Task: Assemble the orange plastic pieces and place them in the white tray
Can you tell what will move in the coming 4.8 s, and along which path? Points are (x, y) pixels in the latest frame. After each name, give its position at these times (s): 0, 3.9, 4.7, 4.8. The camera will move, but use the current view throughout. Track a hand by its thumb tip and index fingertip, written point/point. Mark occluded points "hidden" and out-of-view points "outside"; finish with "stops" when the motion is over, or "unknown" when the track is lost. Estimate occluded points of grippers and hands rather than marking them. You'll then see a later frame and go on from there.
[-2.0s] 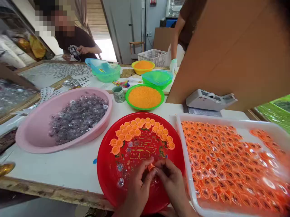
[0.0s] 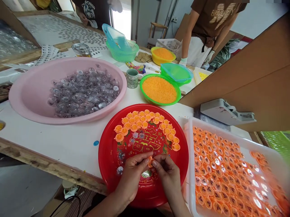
orange plastic ring piece: (150, 162) (160, 158) (149, 154) (149, 155)
right hand: (153, 162)/(154, 162) (166, 160)/(163, 156) (153, 161)/(151, 162) (153, 162)/(152, 162)

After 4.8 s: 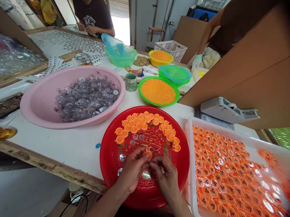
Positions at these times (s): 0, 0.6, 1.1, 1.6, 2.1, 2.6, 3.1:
orange plastic ring piece: (147, 156) (149, 160) (148, 163) (150, 167) (148, 166) (148, 167) (151, 165)
left hand: (151, 153)/(150, 150) (150, 156)/(152, 152) (153, 163)/(153, 158) (156, 163)/(155, 162) (154, 163)/(153, 165) (154, 162)/(154, 163) (155, 164)/(153, 159)
right hand: (152, 163)/(151, 163) (157, 162)/(157, 158) (157, 164)/(157, 159) (157, 162)/(159, 161) (154, 164)/(154, 160) (154, 166)/(154, 166) (156, 166)/(157, 165)

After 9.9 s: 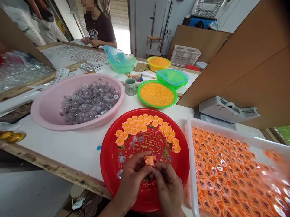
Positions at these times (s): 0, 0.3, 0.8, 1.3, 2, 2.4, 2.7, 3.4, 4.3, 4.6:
orange plastic ring piece: (150, 161) (149, 163) (150, 174) (150, 167) (149, 160) (145, 159) (141, 163) (139, 162) (136, 165) (117, 154)
clear printed plastic cap: hidden hidden hidden hidden hidden hidden (142, 161) (148, 159) hidden hidden
left hand: (153, 166)/(150, 155) (151, 168)/(149, 159) (152, 179)/(154, 169) (150, 170)/(148, 161) (145, 159)/(145, 154) (144, 158)/(144, 153) (140, 158)/(142, 155) (138, 157)/(141, 156) (131, 156)/(134, 159) (115, 150)/(118, 148)
right hand: (155, 169)/(154, 168) (155, 171)/(154, 170) (159, 179)/(155, 181) (156, 178)/(153, 176) (153, 173)/(151, 174) (148, 168)/(147, 165) (144, 166)/(142, 158) (146, 164)/(147, 158) (98, 202)/(94, 197) (144, 163)/(141, 164)

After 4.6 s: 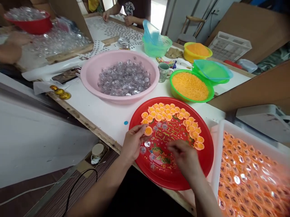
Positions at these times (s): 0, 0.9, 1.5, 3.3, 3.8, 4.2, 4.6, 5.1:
orange plastic ring piece: (148, 131) (165, 141) (169, 146) (211, 151) hidden hidden hidden hidden
orange plastic ring piece: (150, 119) (150, 119) (150, 119) hidden hidden (149, 118) (150, 120) (156, 134)
left hand: (147, 126)/(148, 126) (166, 135)/(167, 135) (172, 141)/(172, 140) unknown
right hand: (170, 146)/(167, 146) (175, 152)/(175, 149) (179, 152)/(177, 151) (218, 156)/(219, 151) unknown

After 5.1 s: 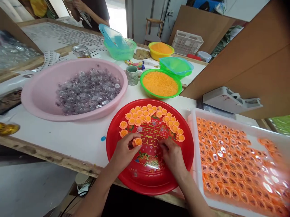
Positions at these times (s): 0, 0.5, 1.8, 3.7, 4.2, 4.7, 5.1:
orange plastic ring piece: (137, 142) (121, 139) (148, 153) (194, 146) hidden hidden hidden
orange plastic ring piece: (124, 133) (124, 133) (124, 133) (124, 133) (124, 133) (127, 136) (129, 145)
clear printed plastic cap: hidden (127, 162) (158, 156) hidden hidden hidden hidden
left hand: (141, 144)/(142, 138) (127, 140)/(125, 133) (153, 156)/(149, 149) unknown
right hand: (163, 144)/(158, 144) (134, 159)/(123, 162) (161, 157)/(160, 154) (189, 147)/(188, 144) unknown

